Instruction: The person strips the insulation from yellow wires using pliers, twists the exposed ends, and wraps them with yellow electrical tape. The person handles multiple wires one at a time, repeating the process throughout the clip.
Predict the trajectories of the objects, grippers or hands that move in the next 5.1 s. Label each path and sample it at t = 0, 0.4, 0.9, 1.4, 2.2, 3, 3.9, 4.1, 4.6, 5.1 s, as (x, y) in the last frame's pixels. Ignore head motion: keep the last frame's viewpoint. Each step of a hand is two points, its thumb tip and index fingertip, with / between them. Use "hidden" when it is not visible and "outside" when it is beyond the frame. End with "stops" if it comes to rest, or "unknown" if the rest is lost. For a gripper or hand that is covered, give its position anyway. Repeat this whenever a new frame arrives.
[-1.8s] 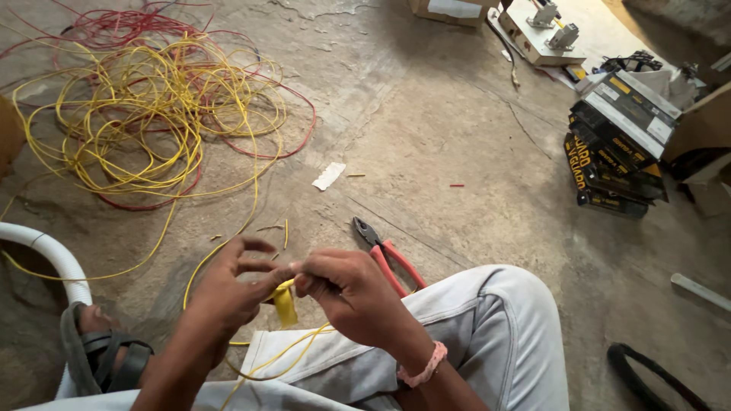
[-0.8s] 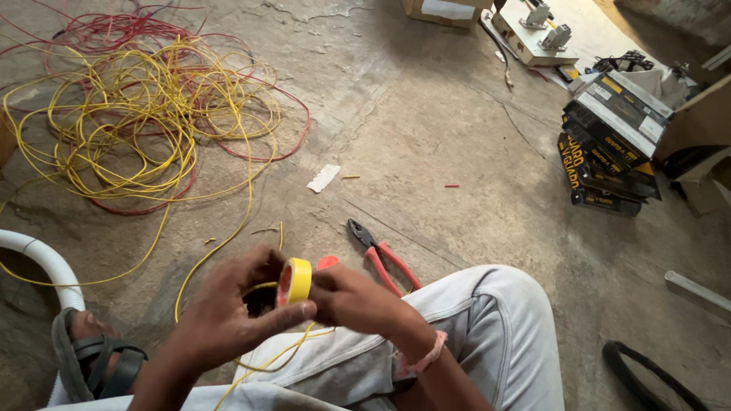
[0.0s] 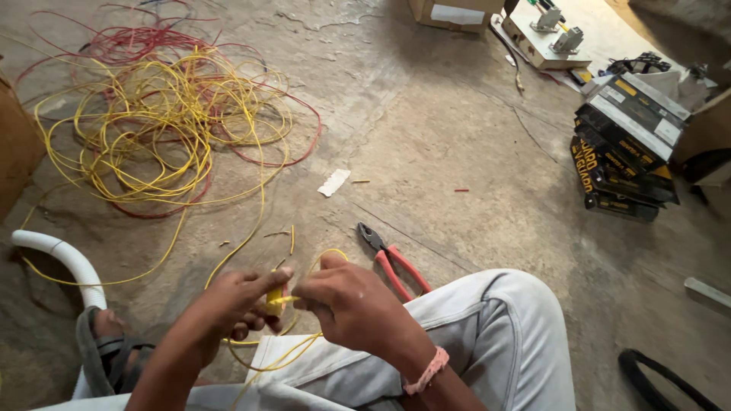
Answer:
yellow electrical tape roll: (275, 297) (263, 274) (286, 278) (283, 274) (265, 306) (297, 270) (268, 257) (287, 309) (276, 279) (261, 241)
long spliced yellow wire: (290, 299) (290, 274) (304, 278) (266, 285) (282, 291) (269, 273) (290, 287) (293, 286) (297, 274) (291, 276)
left hand: (282, 272)/(275, 299) (262, 253)/(275, 271) (277, 283)/(297, 263) (295, 302)/(299, 280) (268, 271)/(262, 275) (322, 301)/(307, 272) (278, 246)/(279, 279) (289, 263)/(278, 260) (263, 244)/(283, 259) (264, 245)/(271, 264)
right hand: (309, 305)/(298, 304) (316, 284)/(303, 281) (307, 288)/(299, 286) (308, 301)/(288, 284) (310, 300)/(294, 293) (316, 296)/(296, 273) (313, 293)/(299, 291) (320, 295)/(300, 286) (320, 284)/(305, 271) (312, 289)/(297, 275)

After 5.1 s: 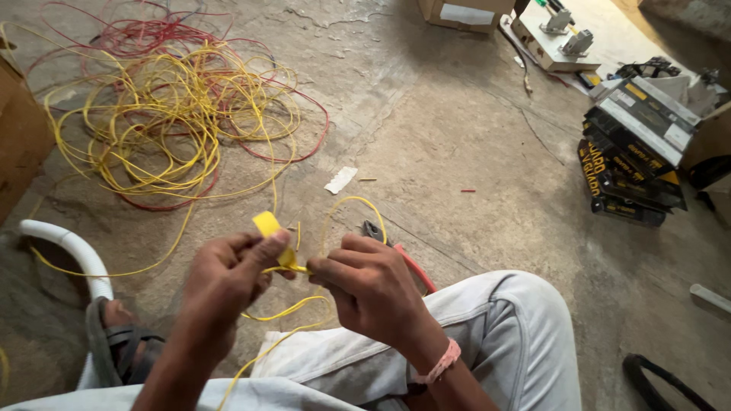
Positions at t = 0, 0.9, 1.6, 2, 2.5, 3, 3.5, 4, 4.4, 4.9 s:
yellow electrical tape roll: (272, 234) (263, 256) (288, 297) (294, 254) (316, 300) hidden hidden hidden outside (205, 246)
long spliced yellow wire: (302, 269) (303, 266) (308, 268) (315, 220) (315, 264) (305, 278) (241, 250) (324, 269) (130, 247) (194, 266)
left hand: (275, 238)/(281, 257) (232, 212)/(279, 240) (276, 246)/(272, 298) (279, 258)/(292, 264) (292, 280)/(283, 285) (268, 264)/(264, 275) (190, 234)/(187, 258) (293, 278)/(283, 291) (99, 283)/(109, 314) (179, 289)/(168, 283)
right hand: (322, 283)/(308, 268) (324, 273)/(311, 260) (325, 271)/(314, 262) (331, 235)/(331, 252) (342, 249)/(310, 285) (290, 300)/(299, 319) (252, 354)/(264, 376) (347, 238)/(337, 260) outside (230, 213)/(231, 224)

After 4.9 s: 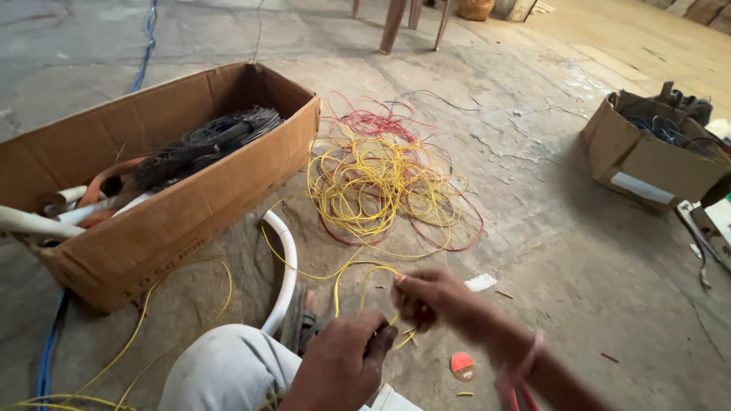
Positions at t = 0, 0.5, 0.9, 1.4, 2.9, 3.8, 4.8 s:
yellow electrical tape roll: (413, 309) (449, 212) (408, 319) (537, 142) hidden outside outside
long spliced yellow wire: (386, 320) (314, 273) (388, 312) (369, 277) (460, 217) (464, 289) (380, 307)
left hand: (389, 333)/(380, 326) (317, 317)/(319, 327) (359, 352)/(361, 349) (355, 302)/(359, 301) (372, 317)/(372, 332) (383, 325)/(373, 331) (346, 297)/(341, 305)
right hand: (414, 289)/(410, 298) (444, 206)/(427, 200) (385, 310)/(375, 317) (510, 128)/(541, 137) (535, 147)/(549, 105) (443, 221)/(435, 220) (426, 292)/(410, 345)

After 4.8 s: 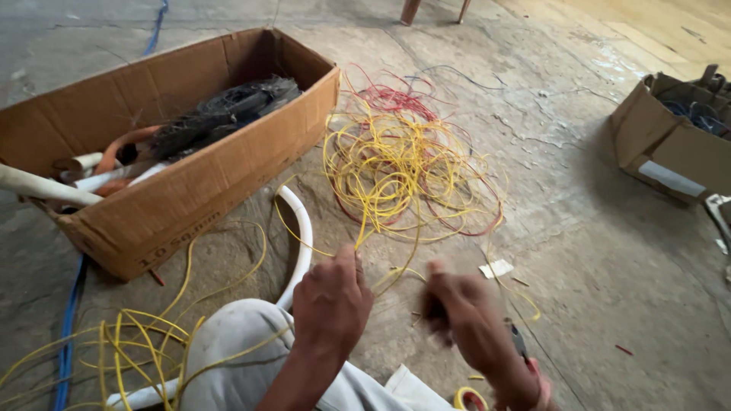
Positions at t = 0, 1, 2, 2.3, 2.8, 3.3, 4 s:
long spliced yellow wire: (394, 272) (380, 287) (312, 292) (343, 293) (340, 242) (358, 315) (346, 304)
left hand: (360, 260)/(354, 267) (367, 298)/(358, 304) (294, 308)/(284, 305) (283, 332)/(269, 330) (263, 323)/(266, 318) (326, 330)/(311, 329) (305, 319)/(294, 312)
right hand: (444, 259)/(422, 311) (412, 171)/(406, 163) (344, 344)/(326, 277) (447, 259)/(425, 251) (453, 179)/(445, 169) (390, 356)/(387, 359) (445, 281)/(432, 221)

